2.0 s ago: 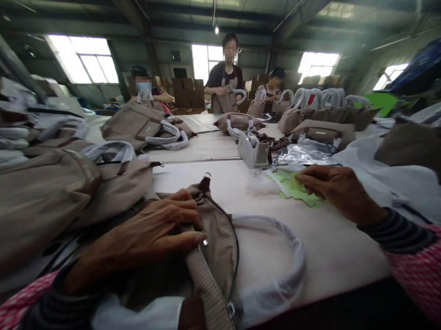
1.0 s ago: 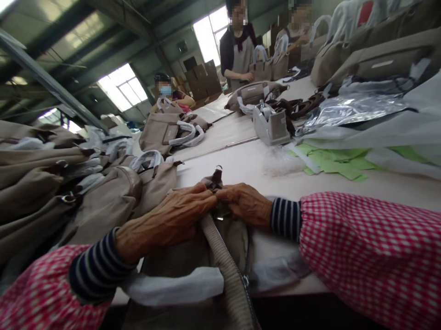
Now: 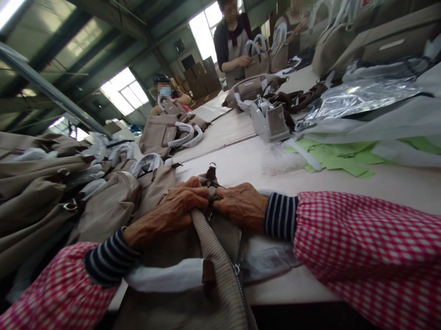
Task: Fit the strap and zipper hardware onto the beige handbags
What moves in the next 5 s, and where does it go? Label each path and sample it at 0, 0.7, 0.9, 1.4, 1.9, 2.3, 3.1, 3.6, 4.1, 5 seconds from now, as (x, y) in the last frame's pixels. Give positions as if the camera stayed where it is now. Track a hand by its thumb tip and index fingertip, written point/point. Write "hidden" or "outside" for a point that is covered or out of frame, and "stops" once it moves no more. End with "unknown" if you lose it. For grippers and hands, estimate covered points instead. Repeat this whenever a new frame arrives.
beige handbag with wrapped handles: (186, 266) (189, 268) (188, 269) (193, 268) (201, 255) (193, 269) (191, 265) (193, 232) (202, 228) (202, 225)
left hand: (196, 212)/(201, 221) (203, 211)/(204, 220) (208, 212)/(203, 220) (197, 209)/(200, 217) (202, 206)/(203, 218) (198, 208)/(199, 219) (199, 210)/(205, 217) (200, 194)/(205, 201) (213, 188)/(215, 189) (210, 189)/(212, 190)
right hand: (221, 212)/(222, 213) (209, 205)/(207, 204) (204, 207)/(202, 207) (208, 213)/(208, 217) (217, 230)/(212, 227) (220, 221)/(207, 220) (223, 224)/(223, 222) (214, 192)/(217, 190) (218, 189)/(216, 187) (256, 159)/(257, 163)

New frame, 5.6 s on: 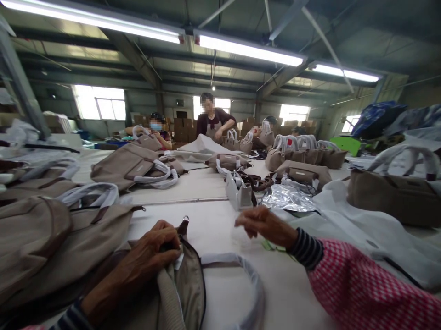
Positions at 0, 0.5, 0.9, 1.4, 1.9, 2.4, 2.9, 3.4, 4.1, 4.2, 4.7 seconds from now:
beige handbag with wrapped handles: (155, 298) (159, 286) (156, 283) outside outside outside outside outside outside outside outside
coiled brown leather strap: hidden (251, 178) (248, 177) (233, 188) (213, 256) (217, 253) (217, 253) (217, 253) (210, 255) stops
right hand: (237, 222)/(239, 232) (246, 172)/(247, 172) (248, 176)/(249, 176) (240, 195)/(238, 193) (226, 286)/(219, 267) (280, 268)/(274, 264) (282, 266)/(282, 264) (262, 248)/(266, 255) (205, 250)/(203, 255) stops

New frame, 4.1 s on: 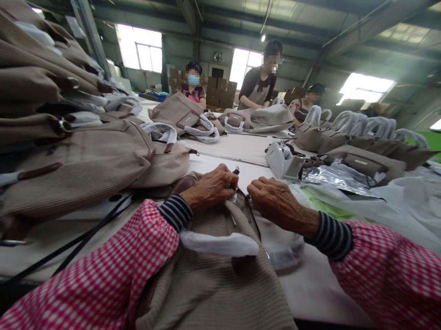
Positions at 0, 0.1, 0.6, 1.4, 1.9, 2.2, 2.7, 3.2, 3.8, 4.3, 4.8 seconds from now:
beige handbag with wrapped handles: (214, 257) (214, 257) (212, 259) (215, 259) (213, 257) (212, 256) (209, 256) (210, 251) (211, 242) stops
coiled brown leather strap: (256, 202) (257, 201) (257, 201) (266, 203) (264, 202) (264, 200) (264, 201) (259, 196) (264, 191) (263, 191) (260, 189)
left hand: (232, 191)/(235, 193) (231, 191)/(236, 193) (231, 191)/(235, 192) (232, 192)/(236, 192) (231, 191)/(234, 194) (231, 190)/(233, 192) (231, 189)/(231, 191) (233, 184)/(229, 190) (234, 181)/(227, 188) (236, 181)/(228, 188) (238, 183)/(231, 190)
right hand: (256, 196)/(253, 200) (256, 197)/(253, 200) (254, 196)/(251, 200) (249, 195)/(251, 195) (271, 201)/(279, 208) (273, 208)/(283, 214) (273, 213)/(283, 219) (253, 203)/(250, 202) (254, 204)/(252, 209) (254, 204)/(250, 205) (251, 202)/(246, 202)

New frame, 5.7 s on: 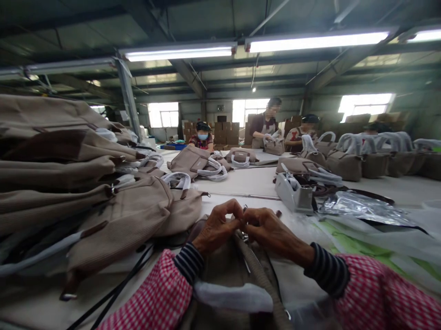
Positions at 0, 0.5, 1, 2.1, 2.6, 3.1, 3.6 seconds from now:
beige handbag with wrapped handles: (231, 289) (230, 299) (229, 308) (230, 301) (231, 304) (233, 302) (231, 299)
coiled brown leather strap: (269, 225) (265, 236) (276, 237) (260, 239) (261, 237) (283, 233) (281, 237)
left hand: (246, 220)/(241, 221) (251, 229)/(251, 226) (251, 224)/(249, 231) (249, 223)/(247, 227) (248, 222)/(246, 227) (248, 222)/(244, 227) (238, 252)/(262, 248)
right hand: (247, 227)/(246, 231) (249, 224)/(253, 229) (275, 228)/(279, 237) (247, 216)/(250, 226) (245, 215)/(251, 224) (242, 215)/(251, 225) (294, 257)/(284, 248)

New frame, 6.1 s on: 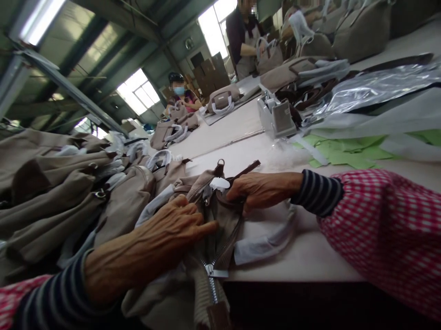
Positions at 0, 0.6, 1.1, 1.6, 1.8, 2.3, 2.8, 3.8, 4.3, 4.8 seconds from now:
beige handbag with wrapped handles: (186, 266) (188, 260) (202, 247) (203, 234) (203, 234) (201, 240) (205, 234) (226, 204) (190, 164) (165, 135)
beige handbag with wrapped handles: (124, 206) (124, 206) (124, 206) (124, 206) (124, 206) (124, 206) (124, 206) (124, 206) (121, 204) (133, 203)
coiled brown leather strap: (238, 186) (235, 186) (222, 179) (223, 176) (222, 191) (237, 184) hidden hidden hidden hidden
left hand: (178, 235)/(216, 229) (202, 234)/(212, 240) (204, 205)/(195, 218) (197, 196)/(189, 211) (201, 200)/(196, 215) (200, 200)/(195, 214) (207, 199)/(205, 213) (168, 224)/(168, 212) (145, 216)/(133, 206) (150, 216)/(140, 206)
right hand: (250, 212)/(248, 206) (242, 216)/(241, 209) (231, 218)/(236, 219) (210, 216)/(211, 213) (227, 211)/(224, 211) (212, 210)/(213, 209) (210, 199)/(212, 201) (230, 207)/(237, 207) unknown

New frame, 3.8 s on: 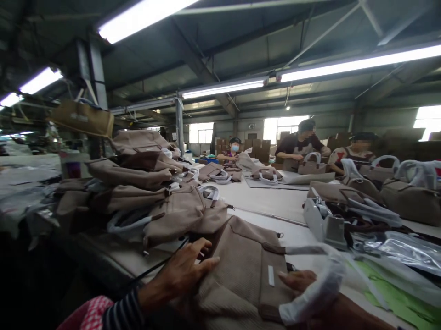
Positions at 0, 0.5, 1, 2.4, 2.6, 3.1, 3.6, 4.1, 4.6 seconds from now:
beige handbag with wrapped handles: (245, 275) (228, 209) (220, 175) stops
beige handbag with wrapped handles: (176, 215) (178, 210) (178, 213) (248, 263) (248, 263) (255, 293) outside (236, 285) (240, 286)
left hand: (217, 256)/(215, 244) (191, 233)/(190, 218) (185, 234)/(185, 220) (206, 304)/(211, 275) (201, 279)/(197, 255) (214, 219)/(227, 205) (205, 260)/(199, 242) (236, 231)/(243, 228) (253, 251)/(256, 247)

